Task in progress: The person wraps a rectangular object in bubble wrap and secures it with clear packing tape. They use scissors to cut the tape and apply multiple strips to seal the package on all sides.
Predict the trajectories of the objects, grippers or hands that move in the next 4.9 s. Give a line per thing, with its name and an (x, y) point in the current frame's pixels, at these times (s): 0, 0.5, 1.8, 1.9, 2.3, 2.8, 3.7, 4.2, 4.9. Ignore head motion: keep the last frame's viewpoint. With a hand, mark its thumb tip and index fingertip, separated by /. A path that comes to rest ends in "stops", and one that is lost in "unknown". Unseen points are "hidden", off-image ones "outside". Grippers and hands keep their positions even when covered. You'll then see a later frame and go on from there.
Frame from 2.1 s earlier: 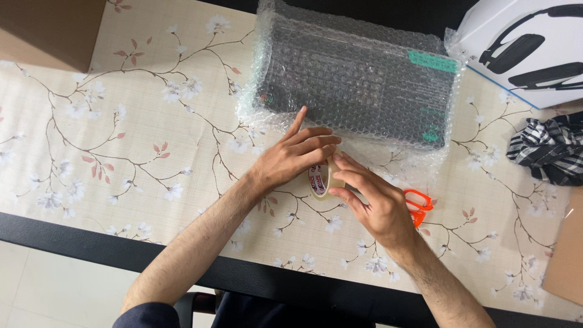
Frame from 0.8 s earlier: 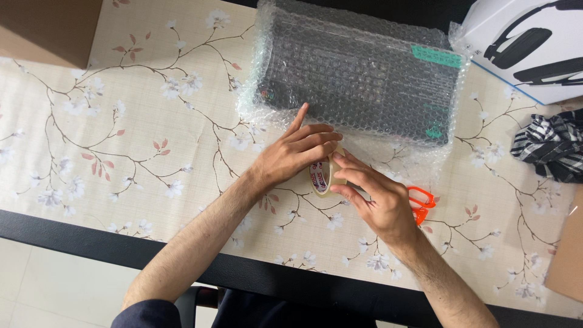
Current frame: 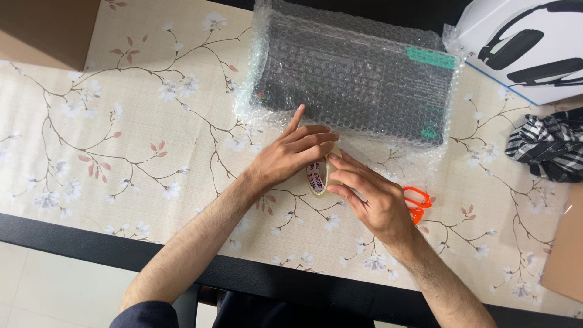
clear tape roll: (323, 174) (325, 168) (321, 173) (321, 173) (320, 173) (319, 174) (322, 177) (325, 185) (326, 187)
left hand: (331, 161)/(336, 148) (329, 159)/(335, 145) (320, 164)/(329, 143) (321, 164)/(329, 144) (324, 157)/(328, 143) (324, 156)/(325, 148) (321, 160)/(323, 153) (325, 165)/(331, 167) (328, 164)/(333, 167)
right hand: (327, 187)/(328, 179) (329, 184)/(341, 166) (329, 193)/(340, 181) (329, 194)/(341, 178) (328, 195)/(336, 178) (326, 197)/(333, 190) (335, 197)/(335, 184) (340, 197)/(321, 213) (338, 201)/(319, 214)

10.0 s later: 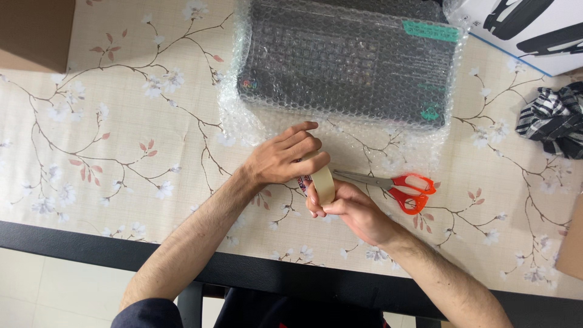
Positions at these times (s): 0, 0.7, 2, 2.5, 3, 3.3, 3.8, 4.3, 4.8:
clear tape roll: (319, 180) (319, 179) (327, 206) (329, 186) (320, 178) (325, 180) (323, 181) stops
left hand: (318, 159)/(327, 159) (320, 161)/(328, 158) (329, 192)/(338, 172) (287, 184)/(322, 174) (317, 150)/(325, 140) (313, 154)/(320, 146) (312, 156)/(320, 150) (312, 153)/(319, 147) (307, 150)/(315, 141)
right hand: (327, 206)/(317, 207) (325, 199)/(317, 206) (341, 200)/(337, 193) (357, 187)/(343, 163) (346, 182)/(330, 165) (351, 191)/(314, 199) (339, 204)/(310, 204) (346, 200)/(309, 197) (337, 212)/(309, 187)

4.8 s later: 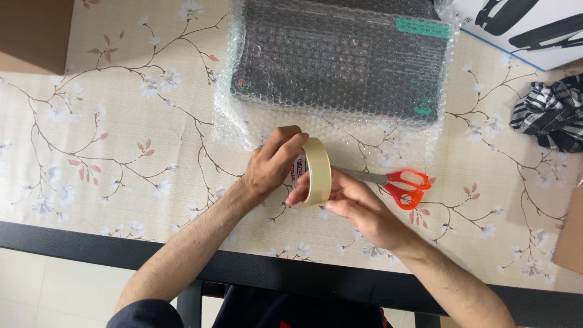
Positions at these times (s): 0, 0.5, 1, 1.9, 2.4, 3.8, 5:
clear tape roll: (312, 172) (310, 171) (315, 167) (316, 165) (318, 164) (320, 166) (329, 168)
left hand: (300, 146)/(308, 137) (299, 143)/(307, 134) (303, 143)/(312, 137) (303, 142)/(313, 133) (305, 140)/(314, 130) (309, 141)/(317, 132) (317, 148)/(317, 136)
right hand: (328, 205)/(300, 182) (334, 188)/(329, 178) (345, 179)/(340, 180) (347, 173)/(342, 171) (343, 169)/(341, 166) (346, 165)/(346, 165) (349, 181)/(358, 176)

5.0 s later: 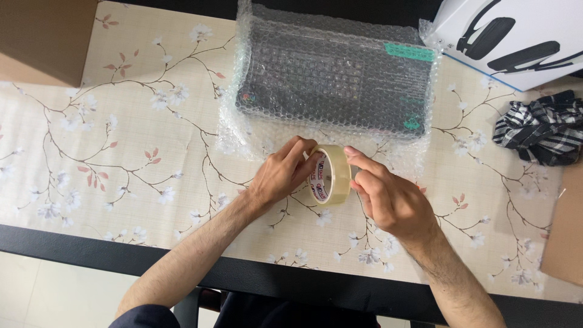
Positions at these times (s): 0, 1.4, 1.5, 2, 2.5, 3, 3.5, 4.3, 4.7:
clear tape roll: (329, 174) (333, 202) (330, 204) (316, 222) (320, 222) (324, 215) (333, 176) (335, 163) (336, 159)
left hand: (317, 156)/(317, 145) (327, 174)/(326, 172) (329, 177)/(327, 174) (304, 170)/(310, 159) (320, 137)/(314, 129) (333, 120)/(325, 118) (336, 119)/(324, 114) (315, 137)/(330, 122) (329, 137)/(327, 130)
right hand: (347, 183)/(355, 180) (349, 203)/(357, 202) (340, 206)/(348, 203) (328, 218)/(333, 212) (329, 213)/(335, 209) (338, 193)/(342, 192) (336, 148)/(337, 150) (353, 115)/(353, 122) (346, 108)/(349, 112)

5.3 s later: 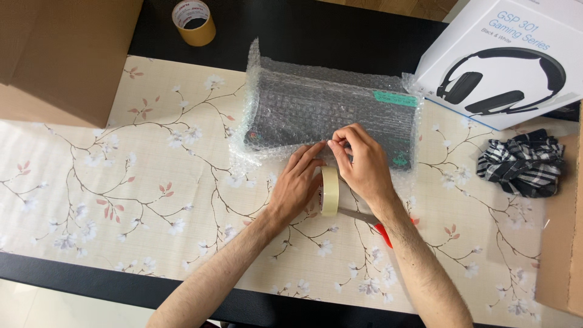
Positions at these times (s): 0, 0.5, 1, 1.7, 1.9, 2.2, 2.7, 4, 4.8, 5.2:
clear tape roll: (329, 191) (328, 188) (327, 186) (327, 186) (327, 186) (327, 186) (328, 186) (319, 197) stops
orange-handled scissors: (374, 221) (374, 221) (374, 221) (374, 221) (374, 221) (374, 221) (374, 221) (348, 175) (372, 206) (371, 204)
left hand: (325, 174)/(323, 164) (323, 172)/(319, 167) (323, 174)/(318, 165) (307, 174)/(311, 155) (289, 170)/(279, 146) (274, 174)/(271, 158) (335, 208)/(329, 210) (323, 212)/(314, 225) (320, 217)/(319, 229) (316, 215)/(322, 228)
right hand: (330, 141)/(335, 144) (331, 135)/(337, 138) (333, 135)/(336, 134) (326, 146)/(327, 141) (327, 149)/(327, 141) (328, 151)/(327, 139) (369, 176)/(365, 170) (356, 200)/(353, 174) (387, 224)/(377, 213) (399, 216)/(393, 222)

